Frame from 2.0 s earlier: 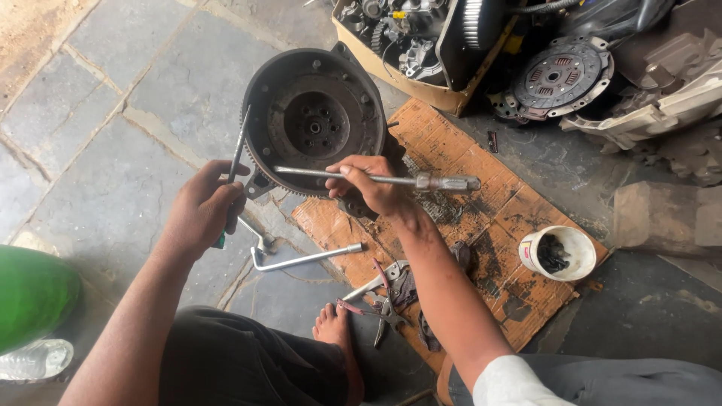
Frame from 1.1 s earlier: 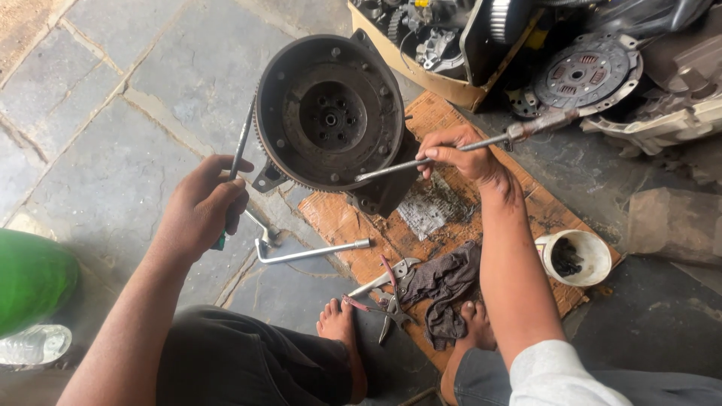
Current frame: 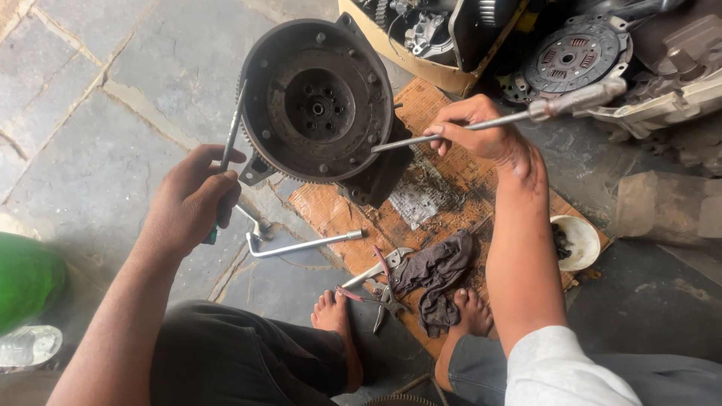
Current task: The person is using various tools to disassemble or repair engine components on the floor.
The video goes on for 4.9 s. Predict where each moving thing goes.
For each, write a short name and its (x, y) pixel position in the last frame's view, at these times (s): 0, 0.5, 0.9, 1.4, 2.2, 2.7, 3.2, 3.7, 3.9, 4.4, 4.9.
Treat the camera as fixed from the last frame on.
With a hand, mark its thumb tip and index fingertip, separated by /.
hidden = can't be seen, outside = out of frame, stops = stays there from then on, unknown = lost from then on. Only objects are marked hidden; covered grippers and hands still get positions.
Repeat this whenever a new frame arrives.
large grey-handled screwdriver: (499, 122) (459, 96) (485, 76) (465, 95) (443, 77) (459, 120) (450, 127) (455, 66) (436, 12) outside outside
left hand: (228, 177)/(239, 160) (237, 178)/(252, 161) (239, 177)/(252, 160) (236, 181)/(249, 163) (233, 184)/(246, 163) (234, 181)/(249, 164) (234, 185)/(247, 163) (236, 186)/(249, 169) (234, 187)/(246, 169) (236, 192)/(247, 173) (233, 194)/(246, 173)
right hand: (433, 133)/(429, 139) (419, 101)/(425, 123) (431, 97)/(443, 113) (408, 103)/(420, 105) (393, 90)/(417, 102) (409, 104)/(411, 95) (410, 96)/(408, 83) (403, 57)/(408, 69) (377, 23)/(394, 40) outside/(381, 3) outside

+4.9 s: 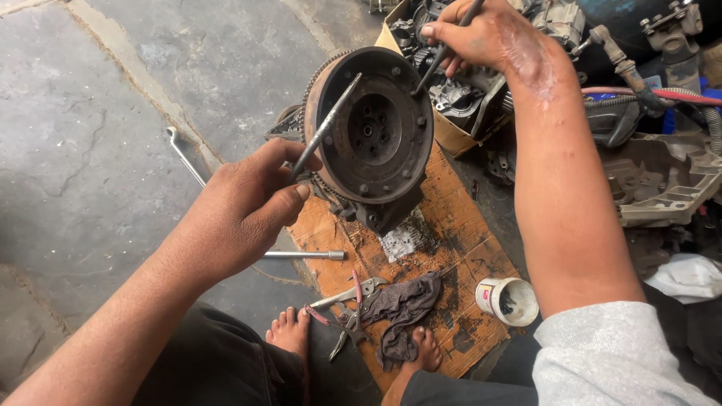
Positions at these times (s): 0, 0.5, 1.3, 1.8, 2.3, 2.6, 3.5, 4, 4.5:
large grey-handled screwdriver: (468, 16) (447, 3) (532, 72) (450, 18) (484, 16) (493, 20) (512, 26) (536, 65) (519, 71)
right hand: (435, 27)/(437, 40) (411, 10)/(415, 25) (455, 60)/(452, 58) (383, 28)/(382, 35) (426, 12)/(419, 20) (432, 24)/(426, 30) (466, 10)/(448, 31) (477, 60)/(472, 60) (459, 73)/(456, 77)

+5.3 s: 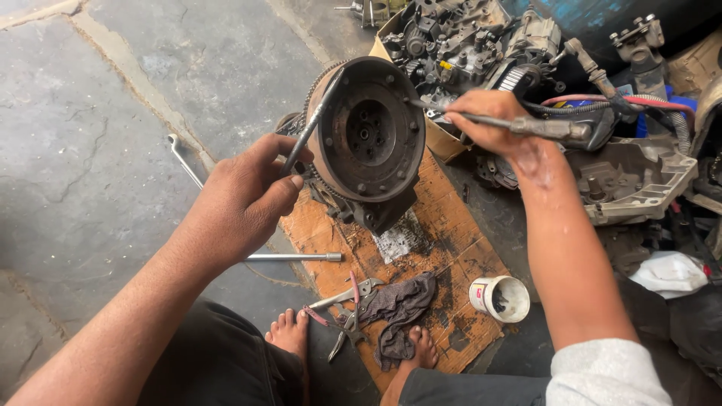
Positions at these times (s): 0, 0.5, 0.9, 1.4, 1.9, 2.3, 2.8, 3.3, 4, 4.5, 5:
green-handled screwdriver: (296, 151) (298, 148) (296, 148) (298, 147) (287, 152) (288, 138) (291, 138) (292, 139) (298, 136) (302, 140) (298, 146)
large grey-handled screwdriver: (496, 122) (499, 168) (501, 166) (514, 123) (501, 156) (494, 116) (447, 60) (419, 97) (424, 106) (452, 75) (510, 60)
right hand: (449, 114)/(450, 112) (454, 161)/(452, 159) (450, 162)/(452, 170) (459, 131)/(461, 141) (448, 155)/(449, 162) (427, 104)/(422, 106) (392, 51)/(385, 58) (351, 105)/(353, 108) (360, 101)/(360, 109) (376, 80)/(372, 87) (440, 51)/(431, 51)

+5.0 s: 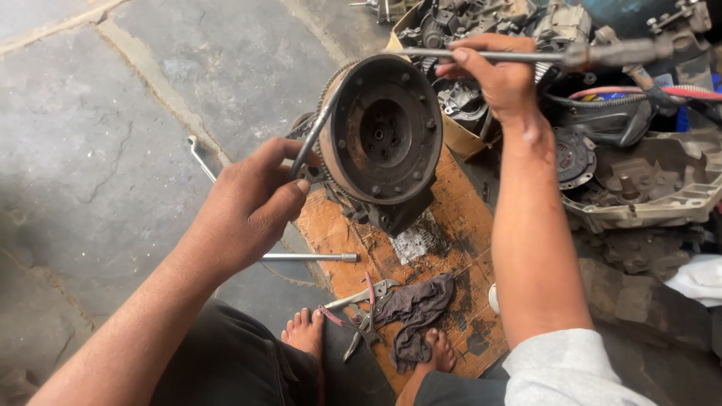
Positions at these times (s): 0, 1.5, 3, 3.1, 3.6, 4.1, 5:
green-handled screwdriver: (305, 151) (305, 145) (303, 145) (304, 143) (299, 146) (304, 147) (314, 164)
large grey-handled screwdriver: (528, 56) (437, 196) (503, 194) (500, 194) (491, 200) (494, 183) (536, 168)
right hand: (453, 49)/(444, 49) (392, 171)/(381, 165) (454, 196)/(436, 194) (451, 195)/(432, 195) (446, 202)/(427, 197) (446, 196)/(434, 192) (484, 161)/(468, 157)

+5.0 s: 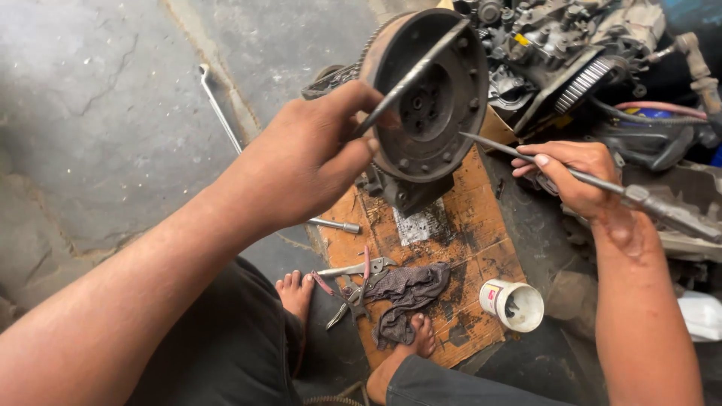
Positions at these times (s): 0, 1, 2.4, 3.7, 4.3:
green-handled screwdriver: (372, 117) (346, 131) (358, 106) (433, 205) (391, 311)
large grey-handled screwdriver: (592, 180) (588, 158) (684, 322) (702, 358) (657, 330)
left hand: (358, 140)/(376, 118) (356, 144)/(373, 112) (315, 123)/(322, 82) (377, 193)/(380, 175) (377, 321)/(386, 301)
right hand: (537, 161)/(519, 153) (527, 140)/(516, 152) (516, 263)/(514, 245) (504, 290)/(510, 272) (510, 279)/(507, 253)

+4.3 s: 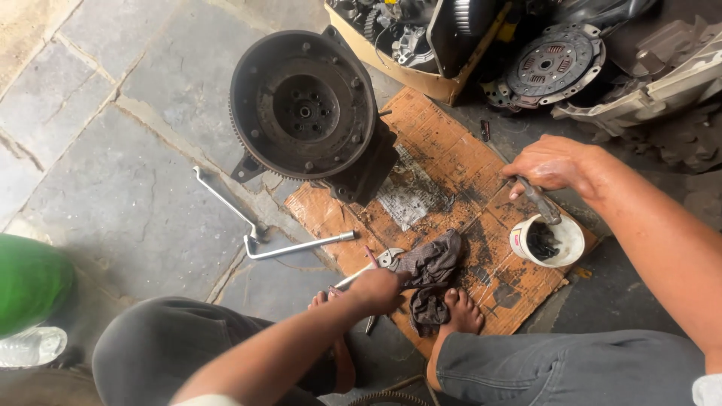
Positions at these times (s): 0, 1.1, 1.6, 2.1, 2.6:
green-handled screwdriver: (397, 284) (446, 264) stops
large grey-handled screwdriver: (522, 184) (457, 211) (437, 213) stops
silver locking pliers: (367, 271) (367, 271) (357, 261) (356, 270) (321, 248)
left hand: (401, 298)/(407, 277) (371, 270)/(365, 252) (380, 272)/(369, 242) (380, 275)/(364, 256) (347, 251)/(340, 236)
right hand: (518, 198)/(506, 174) (488, 239)/(474, 216) (451, 254)/(438, 237) (462, 249)/(444, 234) (443, 246)/(431, 238)

